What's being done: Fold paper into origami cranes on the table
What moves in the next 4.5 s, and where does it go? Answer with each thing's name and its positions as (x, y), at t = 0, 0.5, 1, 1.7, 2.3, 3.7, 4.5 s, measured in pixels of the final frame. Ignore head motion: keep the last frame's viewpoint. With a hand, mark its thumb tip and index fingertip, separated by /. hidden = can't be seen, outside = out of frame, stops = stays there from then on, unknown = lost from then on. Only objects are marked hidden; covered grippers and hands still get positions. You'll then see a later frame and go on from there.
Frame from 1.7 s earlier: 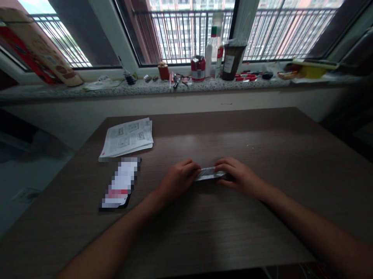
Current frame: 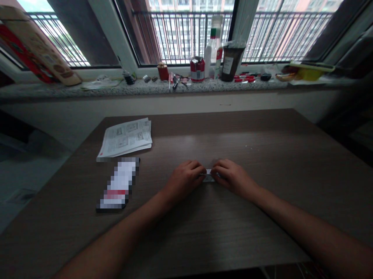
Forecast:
folded white origami paper: (209, 176) (209, 177) (206, 170) (214, 184) (214, 184) (208, 170) (213, 172)
left hand: (204, 176)/(204, 176) (204, 187)/(208, 181) (201, 182)/(206, 168) (207, 194)/(214, 176) (212, 200)/(217, 179) (203, 180)/(209, 169) (203, 184)/(212, 171)
right hand: (213, 176)/(212, 176) (216, 186)/(211, 181) (217, 189)/(211, 179) (219, 180)/(210, 170) (216, 176)/(206, 163) (219, 197)/(207, 178) (222, 223)/(209, 187)

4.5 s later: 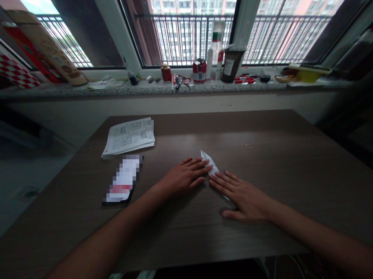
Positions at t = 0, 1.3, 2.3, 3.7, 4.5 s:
left hand: (204, 181)/(212, 168) (208, 185)/(212, 166) (197, 176)/(201, 161) (202, 182)/(207, 167) (202, 177)/(206, 169)
right hand: (222, 218)/(210, 183) (210, 188)/(210, 163) (218, 187)/(217, 164) (217, 173)/(206, 169) (213, 172)/(206, 169)

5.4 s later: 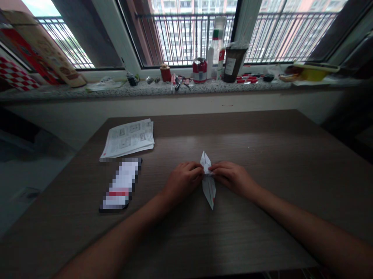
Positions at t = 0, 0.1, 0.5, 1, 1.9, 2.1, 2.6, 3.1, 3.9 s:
folded white origami paper: (208, 179) (208, 179) (209, 180) (208, 181) (204, 177) (204, 177) (203, 171) (204, 173) (209, 174)
left hand: (202, 176)/(204, 176) (202, 176)/(204, 175) (201, 175)/(203, 175) (201, 175)/(201, 172) (199, 171)/(201, 170) (204, 174)/(202, 170) (202, 177)/(204, 168) (202, 180)/(205, 170) (206, 190)/(210, 175)
right hand: (215, 177)/(210, 177) (214, 177)/(209, 176) (213, 175)/(211, 176) (213, 174)/(215, 172) (212, 178)/(208, 174) (212, 180)/(208, 176) (213, 183)/(205, 173) (214, 190)/(207, 166) (211, 190)/(205, 165)

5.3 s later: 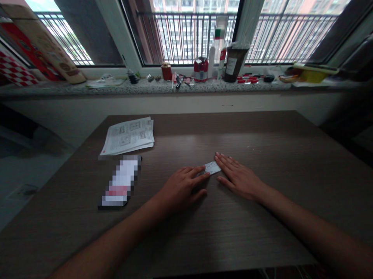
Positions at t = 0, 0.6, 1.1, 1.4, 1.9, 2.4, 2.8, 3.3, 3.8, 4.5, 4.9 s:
folded white origami paper: (210, 169) (211, 169) (209, 173) (208, 172) (209, 173) (211, 172) (208, 170) (206, 177) (208, 179) (209, 179) (207, 175)
left hand: (205, 192)/(211, 174) (204, 187)/(209, 173) (203, 179)/(204, 176) (203, 182)/(204, 175) (201, 174)/(202, 174) (201, 178)/(206, 176) (202, 180)/(207, 174) (202, 179)/(208, 170) (201, 179)/(207, 173) (201, 178)/(205, 175) (201, 177)/(203, 176)
right hand: (218, 180)/(215, 157) (221, 177)/(213, 166) (219, 179)/(211, 173) (219, 176)/(213, 173) (219, 172)/(214, 170) (217, 169)/(214, 166) (217, 172)/(212, 166) (216, 179)/(207, 173) (216, 176)/(208, 173) (215, 176)/(210, 175) (215, 178)/(210, 177)

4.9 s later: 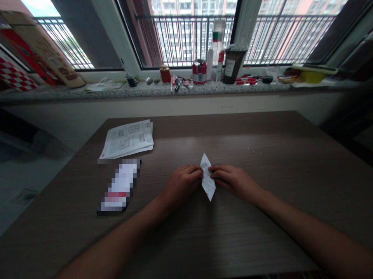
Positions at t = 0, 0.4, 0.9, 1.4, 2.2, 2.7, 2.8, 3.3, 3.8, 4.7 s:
folded white origami paper: (207, 177) (206, 168) (207, 169) (205, 168) (205, 171) (205, 173) (205, 174) (208, 173) (206, 174) (205, 174)
left hand: (201, 180)/(203, 179) (202, 178)/(204, 176) (202, 177)/(203, 177) (203, 177)/(201, 175) (202, 180)/(203, 173) (202, 180)/(205, 174) (203, 180)/(205, 173) (203, 187)/(210, 178) (201, 191)/(209, 179) (201, 198)/(208, 180)
right hand: (215, 181)/(210, 180) (215, 178)/(211, 178) (214, 177)/(212, 178) (212, 176)/(210, 172) (213, 181)/(207, 176) (214, 178)/(208, 175) (215, 178)/(208, 175) (219, 178)/(211, 175) (209, 189)/(204, 165) (206, 196)/(205, 166)

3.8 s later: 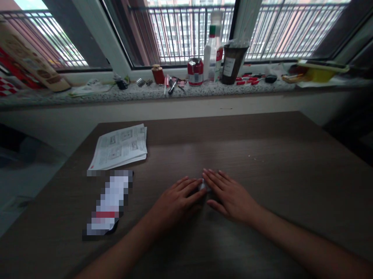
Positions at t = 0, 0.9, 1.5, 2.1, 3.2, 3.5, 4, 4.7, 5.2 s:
left hand: (199, 205)/(207, 192) (199, 214)/(206, 193) (198, 210)/(205, 191) (199, 206)/(204, 187) (197, 208)/(206, 192) (198, 203)/(207, 192) (200, 199)/(203, 190) (200, 191)/(202, 190) (201, 189)/(205, 186)
right hand: (207, 203)/(202, 176) (204, 211)/(203, 177) (203, 209)/(200, 178) (203, 209)/(200, 176) (214, 197)/(211, 172) (215, 194)/(207, 175) (214, 192)/(207, 187) (213, 191)/(209, 189) (211, 188)/(212, 188)

